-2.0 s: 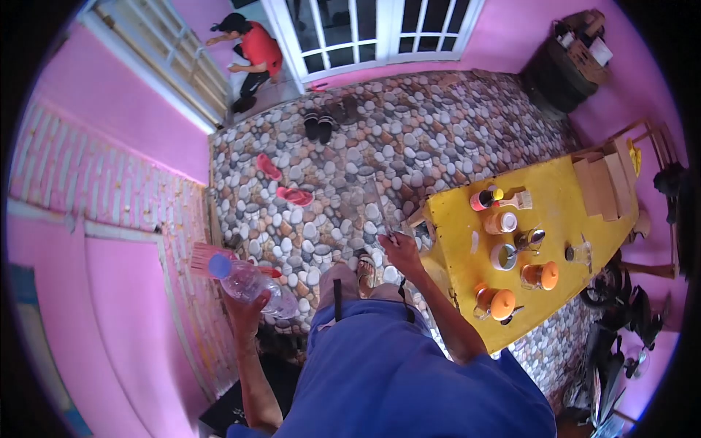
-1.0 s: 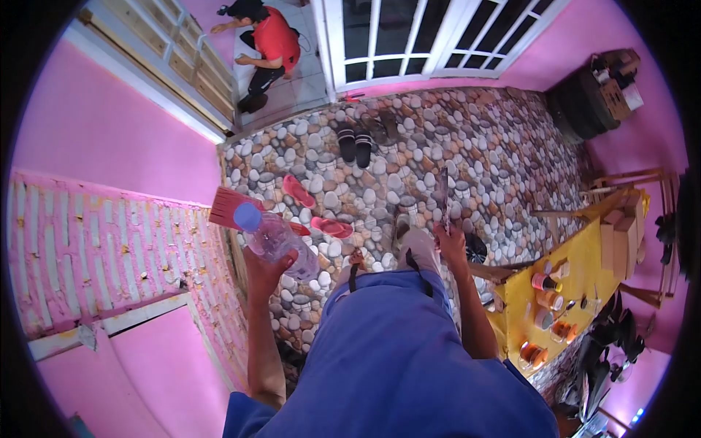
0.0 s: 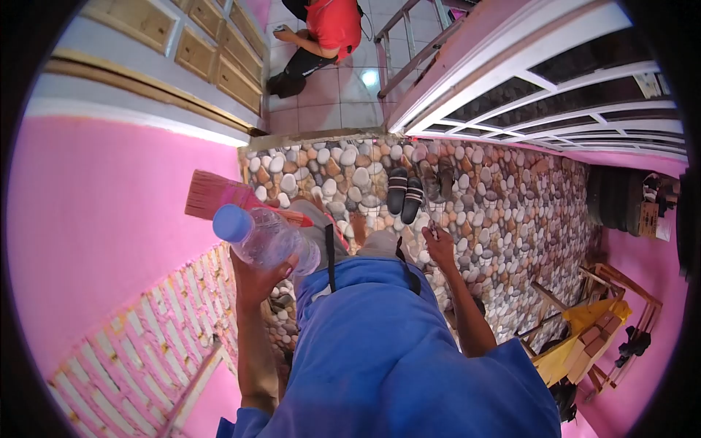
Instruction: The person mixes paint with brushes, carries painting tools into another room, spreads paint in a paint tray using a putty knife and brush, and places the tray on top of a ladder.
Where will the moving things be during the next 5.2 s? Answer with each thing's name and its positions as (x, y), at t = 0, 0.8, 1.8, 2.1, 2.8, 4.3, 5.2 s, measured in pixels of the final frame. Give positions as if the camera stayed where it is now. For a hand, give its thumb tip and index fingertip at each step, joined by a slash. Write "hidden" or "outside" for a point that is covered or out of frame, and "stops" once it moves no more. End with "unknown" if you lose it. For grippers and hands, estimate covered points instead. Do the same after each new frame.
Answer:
clear plastic water bottle: (269, 241) outside outside outside outside outside (577, 36)
blue bottle cap: (232, 223) outside outside outside outside outside (579, 39)
paintbrush with orange handle: (228, 197) outside outside outside outside outside (585, 42)
metal putty knife: (432, 222) (391, 91) (401, 18) outside outside (538, 6) (557, 33)
left hand: (299, 256)/(270, 209) (322, 0)/outside outside outside outside outside (573, 32)/(576, 37)
right hand: (424, 229)/(428, 237) (381, 97)/(382, 107) (391, 18)/(390, 26) outside outside outside/(529, 0) (557, 27)/(556, 28)

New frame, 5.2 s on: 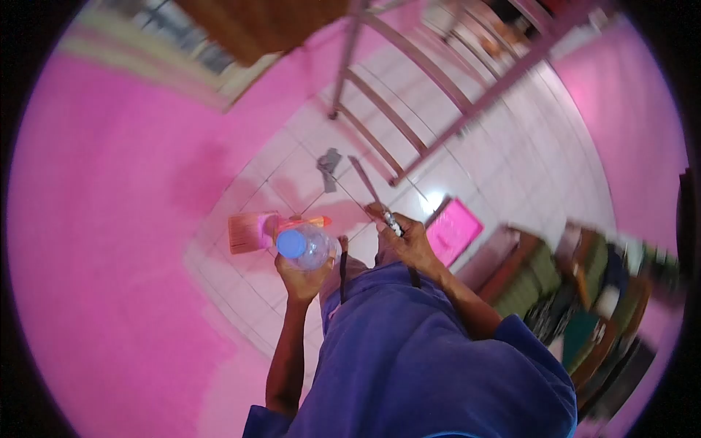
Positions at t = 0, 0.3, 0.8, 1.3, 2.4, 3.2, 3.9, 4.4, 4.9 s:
clear plastic water bottle: (308, 246) (374, 275) (418, 269) (429, 241) (429, 231) (424, 252) stops
blue bottle cap: (291, 244) (370, 266) (421, 263) (437, 236) (434, 229) (423, 256) (422, 254) stops
paintbrush with orange handle: (266, 231) (352, 241) (416, 245) (432, 223) (427, 214) (431, 232) stops
metal putty knife: (377, 198) (429, 279) (430, 308) (455, 267) (438, 236) (431, 259) (424, 258) (436, 260) (445, 268)
left hand: (331, 252)/(309, 232) (387, 289)/(383, 261) (419, 279)/(426, 261) (428, 248)/(433, 240) (425, 235)/(429, 227) (422, 234)/(421, 235) (420, 239)/(428, 238) (415, 254)/(426, 248) (415, 255)/(426, 247)
right hand: (385, 237)/(387, 229) (417, 296)/(415, 302) (421, 312)/(416, 316) (443, 269)/(441, 269) (433, 232)/(438, 232) (421, 254)/(425, 257) (420, 252)/(424, 255) (428, 262)/(429, 263) (438, 273)/(441, 276)

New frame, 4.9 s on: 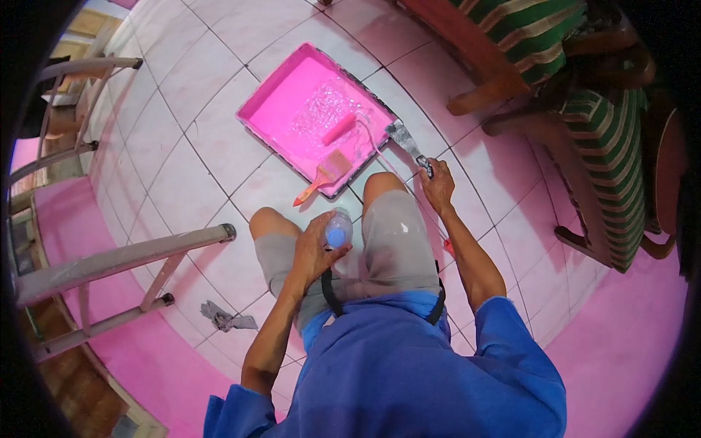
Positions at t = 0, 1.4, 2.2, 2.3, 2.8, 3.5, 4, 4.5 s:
clear plastic water bottle: (337, 229) (347, 214) (334, 202) (316, 189) (255, 149) (245, 151) (245, 147) (253, 156)
blue bottle cap: (336, 235) (344, 219) (416, 192) (419, 197) (427, 199) (428, 201) (424, 200) (342, 151)
left hand: (348, 248)/(332, 212) (360, 228)/(340, 200) (345, 214)/(321, 176) (330, 194)/(303, 156) (272, 140)/(248, 113) (260, 140)/(246, 131) (259, 139)/(246, 118) (263, 164)/(243, 124)
right hand: (422, 168)/(429, 161) (349, 222)/(343, 206) (413, 199)/(416, 185) (415, 203)/(418, 190) (422, 206)/(426, 194) (423, 206)/(427, 195) (419, 205)/(424, 195) (341, 162)/(342, 138)

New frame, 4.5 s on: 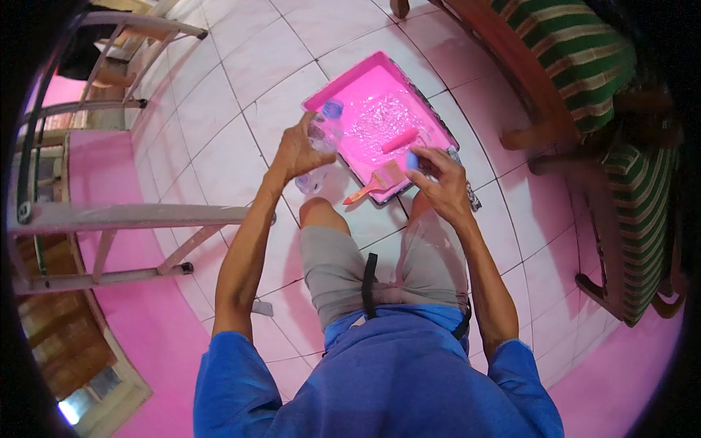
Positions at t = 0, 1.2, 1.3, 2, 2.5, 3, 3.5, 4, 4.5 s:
clear plastic water bottle: (319, 148) (270, 255) (277, 242) (522, 183) (527, 189) stops
blue bottle cap: (413, 161) (261, 254) (267, 249) (541, 190) (549, 194) (556, 196) stops
metal putty knife: (471, 195) (471, 195) (471, 195) (471, 195) (471, 195) (471, 195) (462, 176) (471, 180) (477, 188)
small paint roller with red handle: (421, 145) (421, 145) (421, 145) (421, 145) (421, 145) (421, 145) (421, 145) (435, 168) (449, 170)
left hand: (332, 157)/(317, 115) (282, 273)/(257, 243) (293, 261)/(265, 228) (390, 215)/(385, 213) (378, 199)/(372, 199) (372, 198)/(375, 205) (374, 173)/(380, 179) (368, 175)/(374, 176) (364, 170)/(378, 173)
right hand: (411, 170)/(415, 149) (251, 262)/(272, 247) (254, 263)/(275, 242) (535, 185)/(542, 194) (539, 193)/(550, 195) (531, 208)/(547, 208) (470, 201)/(479, 192) (467, 207)/(471, 208) (469, 216)/(474, 218)

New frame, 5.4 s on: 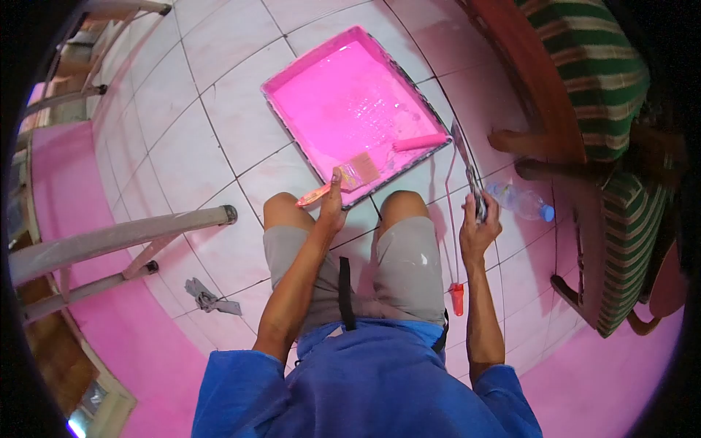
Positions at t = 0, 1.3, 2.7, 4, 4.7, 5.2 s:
metal putty knife: (470, 173) (281, 93) (300, 75) (309, 77) (272, 98) (311, 80)
pink paint tray: (355, 116) (335, 115) stops
small paint roller with red handle: (448, 186) (324, 99) stops
left hand: (331, 171)/(348, 169) (340, 176)/(354, 174) (337, 173)/(350, 174) (340, 173)/(349, 176) stops
right hand: (471, 198)/(480, 192) (297, 105)/(283, 89) (311, 64)/(314, 74) (320, 97)/(311, 76) (289, 112)/(280, 100) (325, 76)/(327, 81)

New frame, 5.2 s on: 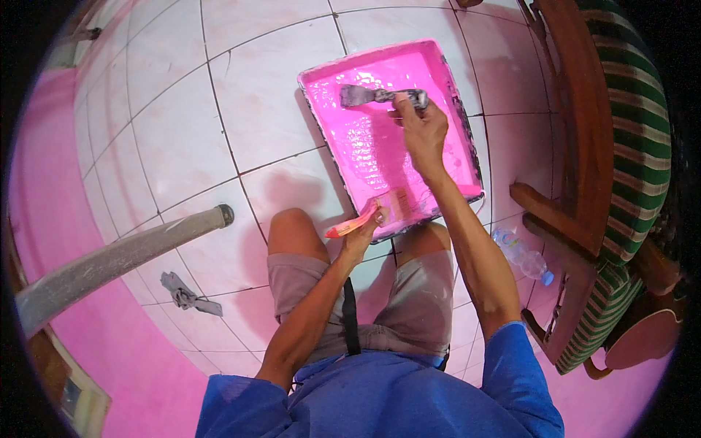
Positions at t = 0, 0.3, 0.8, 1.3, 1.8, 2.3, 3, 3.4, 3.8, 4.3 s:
metal putty knife: (381, 96) (438, 75) (432, 81) (425, 86) (395, 101) (340, 112) (414, 106) (390, 139) (422, 137) (412, 145)
right hand: (400, 97)/(397, 101) (459, 78)/(453, 84) (432, 95)/(437, 78) (423, 102)/(428, 86) (399, 127)/(402, 103) (358, 139)/(341, 117) (434, 117)/(431, 115) (406, 161)/(407, 148) (432, 162)/(436, 147) (418, 170)/(422, 157)

